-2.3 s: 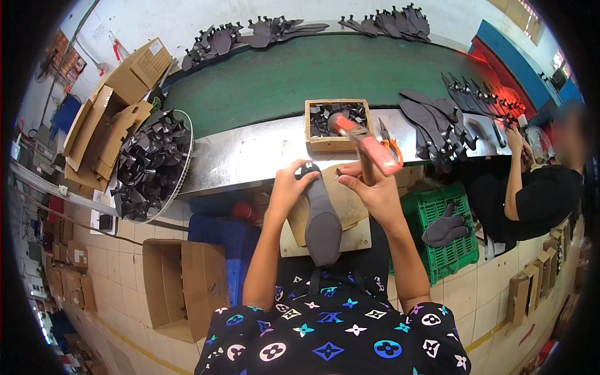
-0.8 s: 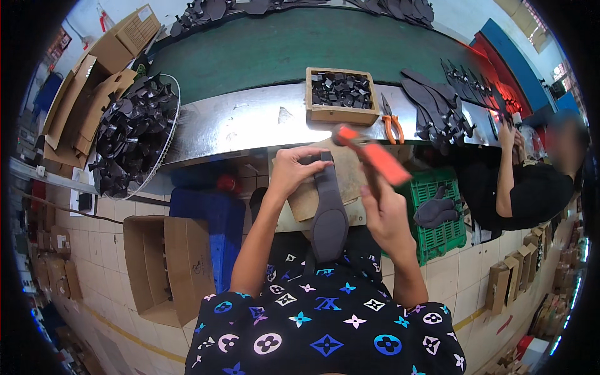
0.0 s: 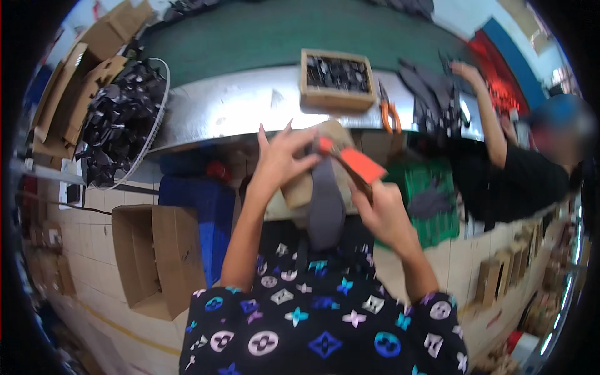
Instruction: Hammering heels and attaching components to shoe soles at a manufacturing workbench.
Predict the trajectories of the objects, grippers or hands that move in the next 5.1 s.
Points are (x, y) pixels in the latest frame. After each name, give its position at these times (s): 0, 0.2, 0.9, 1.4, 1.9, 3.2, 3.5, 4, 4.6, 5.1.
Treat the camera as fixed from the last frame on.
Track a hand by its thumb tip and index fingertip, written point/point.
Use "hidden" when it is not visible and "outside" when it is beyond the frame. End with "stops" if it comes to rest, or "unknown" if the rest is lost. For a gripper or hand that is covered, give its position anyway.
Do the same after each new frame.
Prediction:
red-headed hammer with wooden handle: (352, 167) (380, 147) (330, 180) (330, 180) (330, 180) (410, 225) (412, 204) (451, 149) (365, 113) (320, 132)
dark gray heeled shoe sole: (325, 199) (329, 209) (348, 287) (331, 246) (428, 206) stops
dark gray heeled shoe sole: hidden hidden hidden hidden hidden (348, 166) (352, 181) (352, 181) (317, 177) (329, 197)
small black heel tip: (327, 158) (328, 163) (359, 234) (336, 189) hidden hidden hidden hidden hidden hidden
small black heel tip: hidden hidden hidden hidden hidden hidden hidden (398, 131) (345, 128) (333, 135)
left hand: (317, 160)/(314, 135) (325, 175)/(318, 172) (358, 251)/(372, 257) (343, 202)/(354, 198) (374, 165)/(353, 125) (330, 128)/(324, 96) (344, 86)/(340, 83) (371, 142)/(397, 138) (322, 130)/(310, 109) (317, 151)/(317, 136)
right hand: (351, 182)/(352, 174) (369, 174)/(373, 162) (380, 224)/(338, 236) (388, 210)/(345, 176) (447, 202)/(456, 204) (395, 224)/(394, 223) (402, 207)/(398, 208) (428, 163)/(415, 150) (349, 138)/(351, 125) (334, 150)/(333, 136)

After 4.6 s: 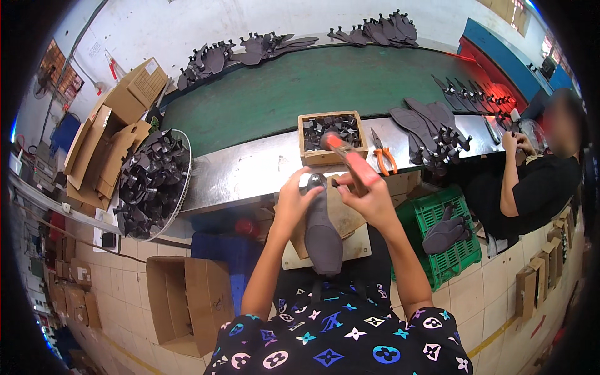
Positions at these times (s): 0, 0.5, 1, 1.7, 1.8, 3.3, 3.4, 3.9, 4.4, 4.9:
red-headed hammer with wooden handle: (354, 165) (319, 189) (348, 172) (395, 200) (421, 210) (332, 230) stops
dark gray heeled shoe sole: (321, 228) (333, 244) (334, 244) (334, 245) (332, 245) (321, 336) (323, 337) (330, 340) (337, 317) (331, 304)
small black heel tip: (336, 183) (329, 190) (323, 197) (320, 200) (317, 200) (361, 322) (362, 323) (365, 311) (355, 287) hidden
left hand: (320, 186)/(308, 170) (319, 205)/(317, 192) (322, 206)/(321, 194) (324, 216)/(301, 177) (324, 216)/(304, 178) (342, 334)/(354, 336) (344, 334)/(348, 336) (346, 330)/(351, 327) (351, 307)/(351, 299) (348, 274)/(352, 272)
right hand: (340, 191)/(341, 180) (331, 203)/(328, 191) (344, 199)/(347, 184) (357, 222)/(359, 210) (363, 226)/(365, 214) (356, 327)/(354, 309) (357, 328)/(355, 310) (368, 318)/(354, 295) (362, 302)/(334, 270) (346, 262)/(336, 255)

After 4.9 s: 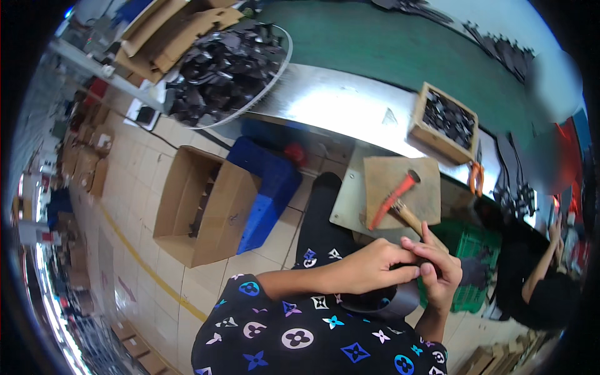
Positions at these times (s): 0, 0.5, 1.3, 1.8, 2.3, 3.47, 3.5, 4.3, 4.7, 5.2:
red-headed hammer with wooden handle: (403, 211) (403, 211) (403, 211) (403, 211) (403, 211) (403, 211) (403, 211) (404, 226) (429, 276) (459, 263)
dark gray heeled shoe sole: (384, 298) (236, 60) (239, 49) (241, 43) (292, 57) (230, 39) (213, 40) hidden hidden hidden
dark gray heeled shoe sole: hidden hidden (512, 160) (509, 160) (517, 162) (489, 154) (484, 146) (391, 215) (405, 217) (405, 217)
left hand: (416, 275)/(414, 272) (189, 79)/(197, 86) (183, 46)/(164, 51) (239, 37)/(232, 24) (306, 61)/(305, 42) (190, 47)/(193, 45) (183, 51)/(186, 47) (408, 184)/(405, 162) (433, 130)/(434, 119) (434, 108)/(434, 104)
right hand: (421, 263)/(414, 249) (455, 220)/(452, 201) (499, 188)/(508, 187) (513, 174)/(519, 182) (531, 174)/(533, 174) (476, 176)/(482, 164) (477, 172)/(482, 162) (415, 248)/(428, 232) (421, 277)/(427, 275) (445, 255)/(446, 247)

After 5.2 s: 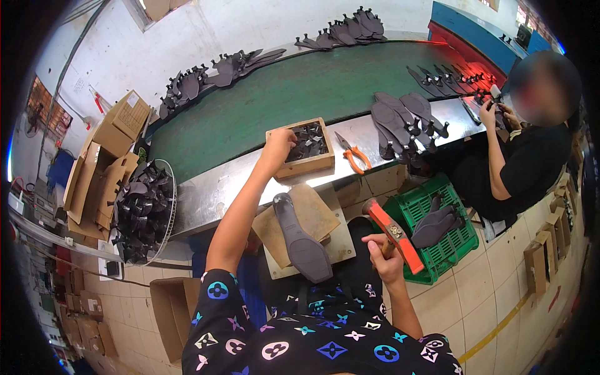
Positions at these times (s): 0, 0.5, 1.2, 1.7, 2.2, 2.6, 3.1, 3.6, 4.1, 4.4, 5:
red-headed hammer with wooden handle: (393, 239) (349, 178) (339, 197) (320, 176) (291, 190) (317, 192) (303, 210) (326, 191) (305, 239) stops
dark gray heeled shoe sole: (300, 241) (300, 241) (300, 241) (306, 240) (314, 246) (315, 247) (317, 247) (312, 251) (310, 309) (308, 322) (231, 208)
small black heel tip: hidden (307, 209) (297, 232) (299, 204) (290, 203) (294, 205) (292, 211) (291, 218) (301, 270) (302, 280) hidden
left hand: (295, 142)/(293, 139) (295, 223)/(299, 215) (302, 239)/(287, 230) (286, 204)/(278, 199) (294, 210)/(288, 200) (293, 213)/(293, 201) (301, 219)/(271, 181) (296, 225)/(294, 214) (305, 281)/(315, 293) (306, 292)/(321, 300) (188, 205)/(192, 214)
right hand: (370, 243)/(367, 237) (315, 216)/(310, 204) (303, 236)/(298, 228) (302, 203)/(304, 199) (296, 205)/(292, 194) (313, 223)/(313, 204) (319, 234)/(312, 212) (326, 214)/(321, 197) (304, 262)/(294, 271) (303, 269)/(296, 286) (336, 217)/(324, 211)

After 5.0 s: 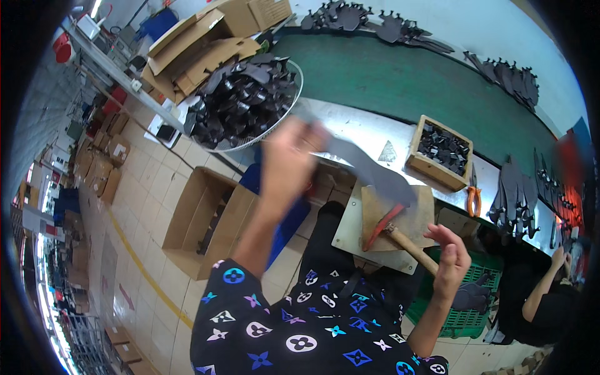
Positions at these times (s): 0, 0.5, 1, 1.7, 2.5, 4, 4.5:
red-headed hammer with wooden handle: (401, 240) (401, 240) (401, 240) (412, 255) (454, 272) (479, 244) (431, 176)
dark gray heeled shoe sole: hidden hidden (537, 176) (395, 229) (394, 228) (394, 228) (379, 231)
small black heel tip: hidden hidden hidden hidden hidden (428, 247) (412, 188)
left hand: (323, 131)/(314, 141) (236, 72)/(221, 65) (356, 99)/(356, 59) (391, 201)/(384, 184) (432, 135)/(429, 133) (416, 254)/(423, 265) (406, 195)/(405, 178)
right hand: (447, 243)/(437, 228) (508, 228)/(504, 226) (533, 155)/(530, 158) (406, 264)/(404, 269) (439, 273)/(437, 268) (434, 251)/(432, 244) (419, 197)/(421, 188)

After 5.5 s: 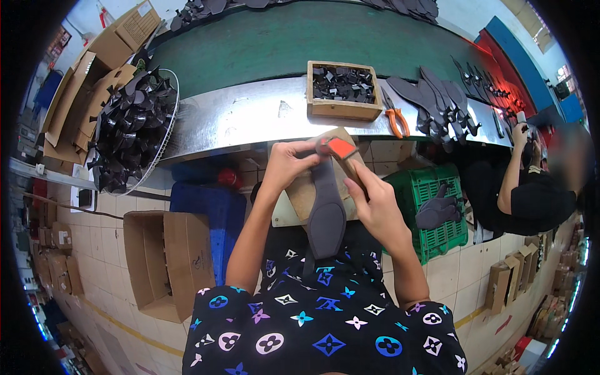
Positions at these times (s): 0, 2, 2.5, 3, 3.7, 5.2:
red-headed hammer with wooden handle: (343, 157) (333, 189) stops
dark gray heeled shoe sole: (326, 206) (351, 291) (346, 279) (105, 84) hidden hidden
dark gray heeled shoe sole: (414, 96) (414, 96) (414, 96) (414, 96) (411, 97) (469, 202)
left hand: (319, 159)/(321, 145) (355, 266)/(365, 275) (352, 239)/(353, 235) (100, 102)/(95, 114) (98, 109)/(97, 116) (386, 194)/(412, 182)
right hand: (351, 183)/(353, 162) (375, 233)/(344, 248) (345, 238)/(329, 228) (398, 178)/(387, 162) (443, 116)/(448, 115) (424, 216)/(412, 211)

